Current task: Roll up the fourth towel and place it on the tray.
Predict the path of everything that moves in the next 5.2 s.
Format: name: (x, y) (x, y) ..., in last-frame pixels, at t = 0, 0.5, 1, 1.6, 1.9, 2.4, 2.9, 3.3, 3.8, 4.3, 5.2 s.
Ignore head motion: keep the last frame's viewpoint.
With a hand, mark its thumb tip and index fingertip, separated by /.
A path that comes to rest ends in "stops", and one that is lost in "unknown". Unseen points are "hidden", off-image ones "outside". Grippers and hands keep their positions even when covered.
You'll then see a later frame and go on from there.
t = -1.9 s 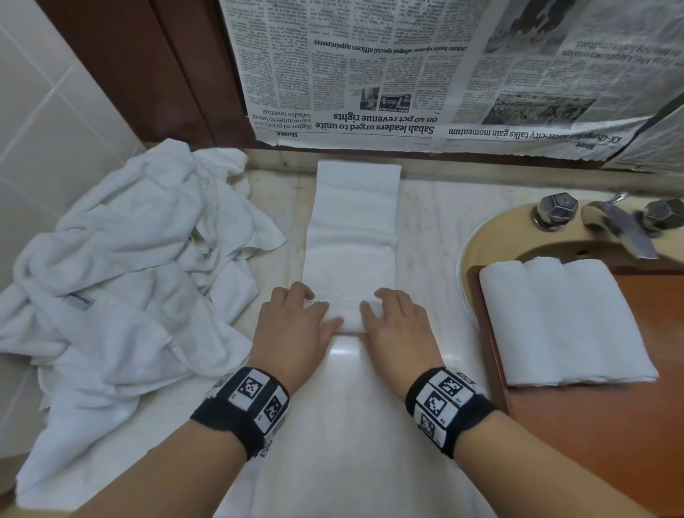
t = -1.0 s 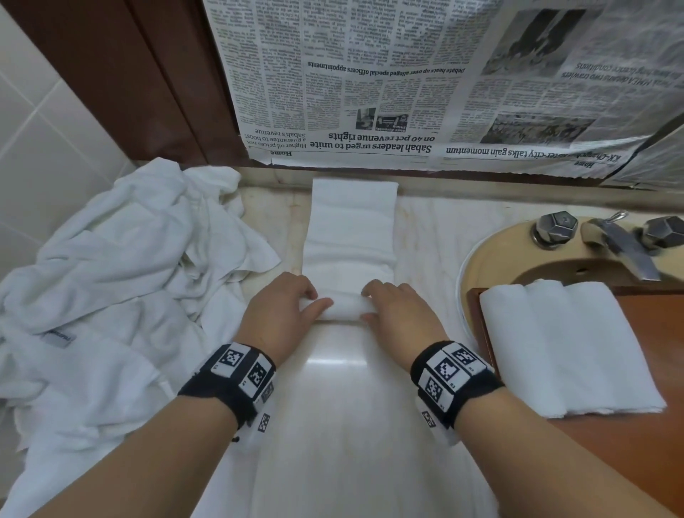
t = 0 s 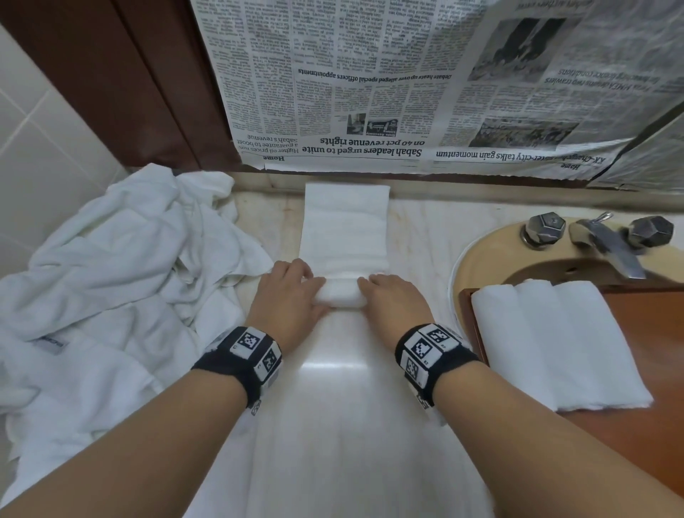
white hand towel: (344, 251) (337, 322) (336, 311) (327, 298) (325, 293) (320, 286) (318, 277) (319, 265) (320, 253) (323, 241) (314, 222)
left hand: (328, 311)/(318, 291) (325, 389)/(318, 378) (323, 378)/(310, 364) (301, 341)/(294, 329) (310, 340)/(301, 334) (298, 310)/(282, 309) (290, 301)/(281, 294) (293, 276)/(282, 284) (306, 259)/(288, 258) (307, 236)/(295, 242) (306, 228)/(291, 209)
right hand: (376, 306)/(364, 289) (374, 395)/(366, 372) (369, 392)/(372, 354) (359, 338)/(357, 326) (357, 344)/(357, 313) (353, 320)/(358, 313) (346, 297)/(349, 270) (338, 295)/(343, 258) (343, 274)/(344, 252) (344, 257)/(344, 243) (347, 228)/(332, 199)

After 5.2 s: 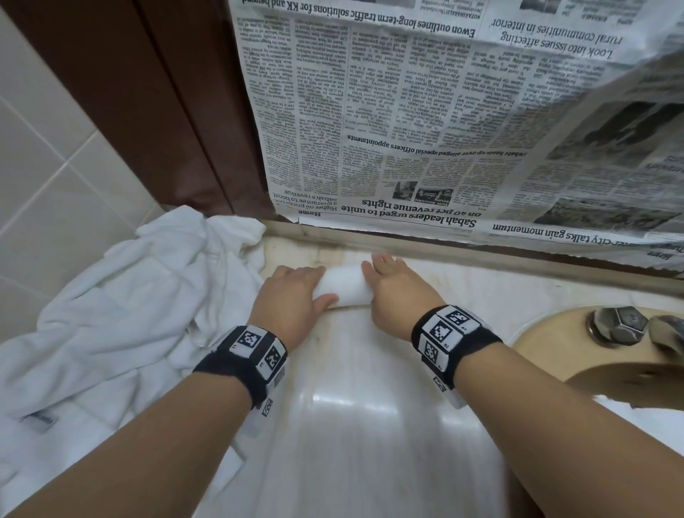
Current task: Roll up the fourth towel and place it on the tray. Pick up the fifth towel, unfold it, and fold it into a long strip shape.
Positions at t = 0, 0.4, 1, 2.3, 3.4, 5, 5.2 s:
white hand towel: (344, 285) (342, 293) (353, 413) outside hidden outside outside
left hand: (335, 293)/(322, 266) (323, 316)/(320, 290) (317, 432)/(327, 395) outside unknown
right hand: (381, 297)/(367, 260) (372, 308)/(366, 280) (385, 447)/(382, 399) outside unknown

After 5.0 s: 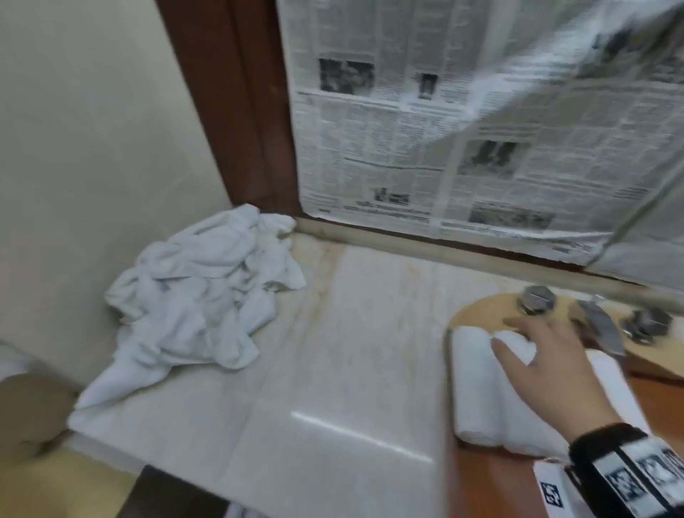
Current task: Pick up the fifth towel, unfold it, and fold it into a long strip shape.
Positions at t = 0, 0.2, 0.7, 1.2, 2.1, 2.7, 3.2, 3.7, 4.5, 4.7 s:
white hand towel: hidden hidden hidden hidden (274, 412) outside outside outside outside outside

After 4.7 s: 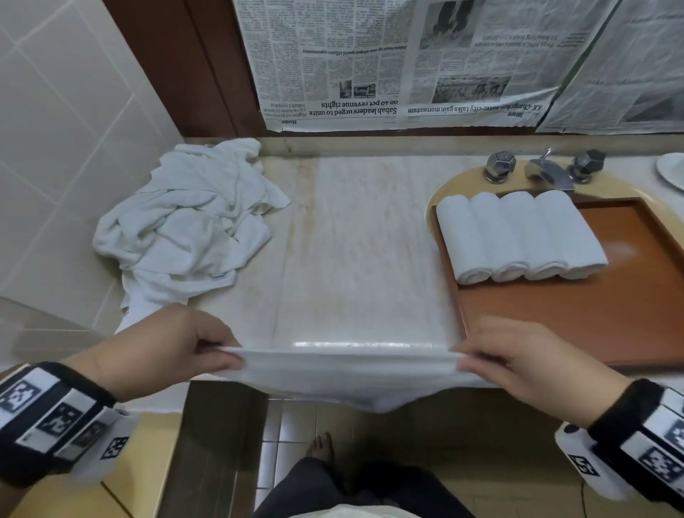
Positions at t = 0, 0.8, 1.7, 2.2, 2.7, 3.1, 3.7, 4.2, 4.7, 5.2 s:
white hand towel: (353, 376) (348, 256) (354, 250) (331, 247) (327, 266) (319, 276) (315, 277) (321, 269) (314, 275) (314, 275)
left hand: (247, 363)/(232, 366) (289, 144)/(285, 148) (426, 244)/(419, 249) (313, 244)/(311, 242) (318, 286)/(320, 281) (290, 362)/(305, 337) (255, 375)/(248, 354) (278, 334)/(272, 337) (243, 342)/(251, 355) (249, 348)/(250, 358)
right hand: (461, 363)/(456, 365) (414, 135)/(415, 142) (424, 146)/(433, 152) (311, 154)/(317, 164) (313, 180)/(314, 171) (312, 177)/(318, 173) (319, 172)/(321, 155) (316, 166)/(321, 165) (314, 162)/(320, 158) (309, 165)/(318, 161)

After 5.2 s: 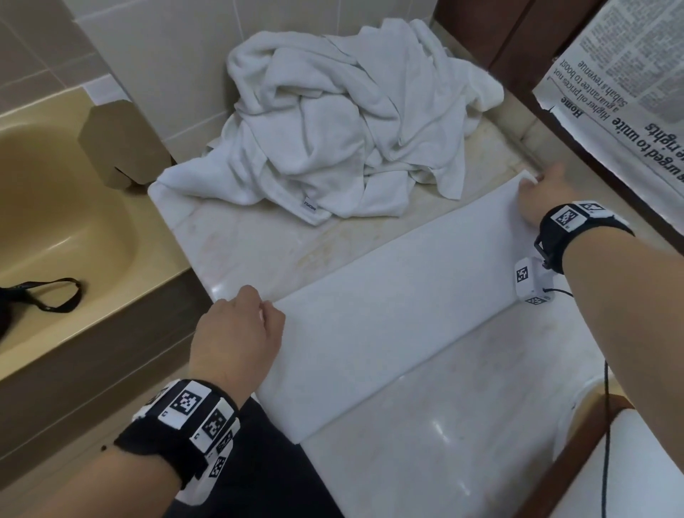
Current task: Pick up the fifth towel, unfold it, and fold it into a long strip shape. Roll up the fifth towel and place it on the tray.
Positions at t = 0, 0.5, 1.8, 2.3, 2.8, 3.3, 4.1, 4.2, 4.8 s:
white hand towel: (395, 302) (397, 293) (440, 285) (437, 282) (434, 290) (423, 301) (420, 303) (422, 301) (427, 296)
left hand: (263, 307)/(252, 319) (394, 372)/(342, 273) (342, 341)/(355, 305) (296, 364)/(310, 356) (295, 366)/(310, 357) (271, 400)/(310, 351) (278, 370)/(284, 369) (283, 371)/(282, 370) (297, 392)/(300, 386)
right hand: (528, 179)/(541, 182) (394, 294)/(459, 224) (424, 292)/(456, 227) (362, 436)/(368, 409) (351, 427)/(366, 444) (293, 455)/(361, 411) (326, 448)/(328, 454) (329, 443)/(340, 448) (321, 428)/(321, 414)

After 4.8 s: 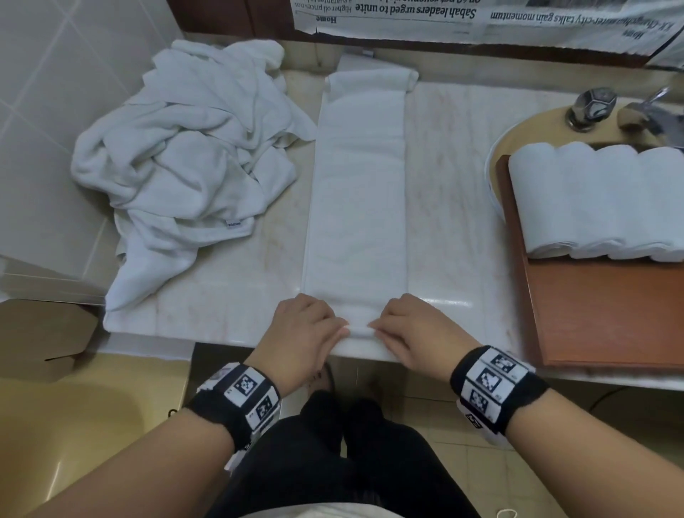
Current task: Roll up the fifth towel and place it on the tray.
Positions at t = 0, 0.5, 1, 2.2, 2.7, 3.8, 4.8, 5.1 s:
white hand towel: (358, 201) (359, 195) (360, 187) (366, 162) (362, 154) (360, 127) (367, 162) (368, 158)
left hand: (345, 330)/(343, 329) (348, 323)/(338, 317) (343, 298)/(331, 299) (353, 241)/(339, 252) (345, 252)/(334, 236) (346, 180)/(333, 182) (341, 219)/(341, 212) (339, 197)/(329, 196)
right hand: (379, 334)/(371, 330) (384, 328)/(380, 320) (386, 312)/(382, 296) (391, 249)/(377, 241) (387, 241)/(386, 230) (386, 202)/(387, 181) (387, 229)/(384, 217) (388, 221)/(388, 214)

